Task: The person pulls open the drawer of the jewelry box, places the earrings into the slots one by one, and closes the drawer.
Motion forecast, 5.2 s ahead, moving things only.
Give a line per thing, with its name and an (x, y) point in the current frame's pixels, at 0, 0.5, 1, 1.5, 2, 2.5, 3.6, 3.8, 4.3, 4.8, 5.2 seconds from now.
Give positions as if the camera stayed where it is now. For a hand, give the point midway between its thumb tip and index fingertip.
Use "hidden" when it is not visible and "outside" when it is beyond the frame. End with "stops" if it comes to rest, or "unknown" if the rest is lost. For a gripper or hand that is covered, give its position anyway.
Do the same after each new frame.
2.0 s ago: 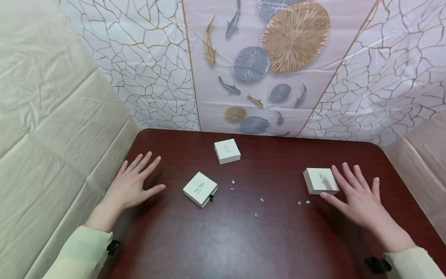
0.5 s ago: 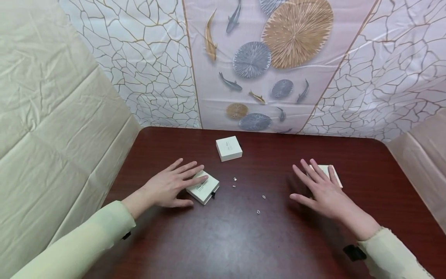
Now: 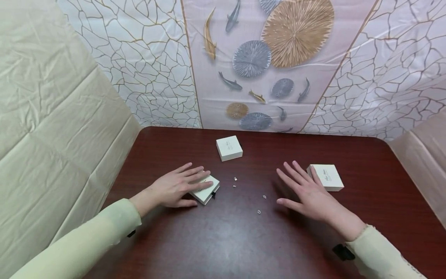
white jewelry box with sliding drawer: (203, 188) (204, 188) (203, 186) (201, 183) (199, 179) hidden (194, 175) stops
left hand: (208, 193) (210, 193) (210, 192) (209, 188) (209, 182) unknown
right hand: (281, 184) (271, 188) (256, 192) (243, 193) unknown

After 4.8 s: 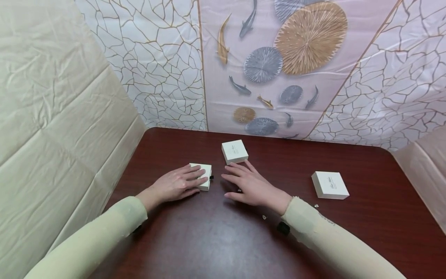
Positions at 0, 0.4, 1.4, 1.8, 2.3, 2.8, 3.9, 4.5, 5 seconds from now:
right hand: (228, 184) (222, 183) (217, 178) (216, 177) (216, 177) (219, 177) (229, 177) (232, 179) (233, 180)

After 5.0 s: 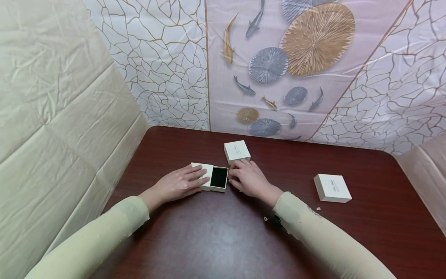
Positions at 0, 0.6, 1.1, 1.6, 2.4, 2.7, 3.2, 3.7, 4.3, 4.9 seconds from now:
right hand: (235, 180) (235, 181) (236, 182) (236, 181) (236, 177) (237, 179) (245, 176) (248, 181) (246, 183) (246, 184)

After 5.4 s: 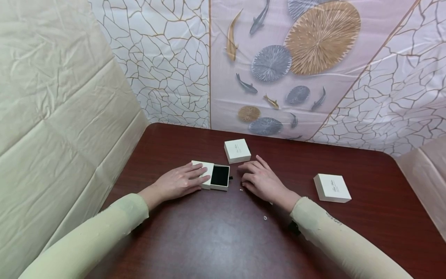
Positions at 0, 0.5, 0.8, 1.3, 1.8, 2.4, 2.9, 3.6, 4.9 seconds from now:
small silver stud earring: (242, 183) (245, 183) (246, 183) (245, 184) (245, 184) (245, 184) (245, 184) (244, 182) (227, 171)
right hand: (248, 183) (250, 184) (252, 183) (253, 180) (251, 183) (251, 183) (250, 184) (251, 181) (233, 170)

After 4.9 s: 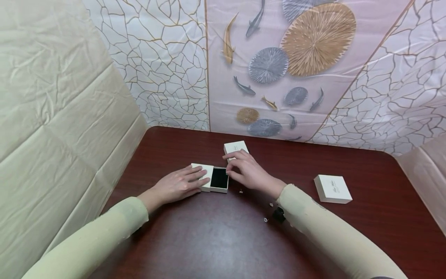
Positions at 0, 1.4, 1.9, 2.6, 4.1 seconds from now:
right hand: (233, 172) (224, 176) (225, 174) stops

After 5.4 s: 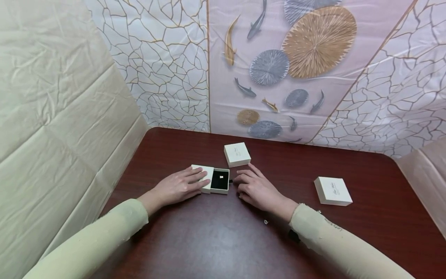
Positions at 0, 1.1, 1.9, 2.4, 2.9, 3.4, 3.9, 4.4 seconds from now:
small silver stud earring: (239, 194) (227, 181) (219, 183) stops
right hand: (245, 194) (233, 181) (225, 183) stops

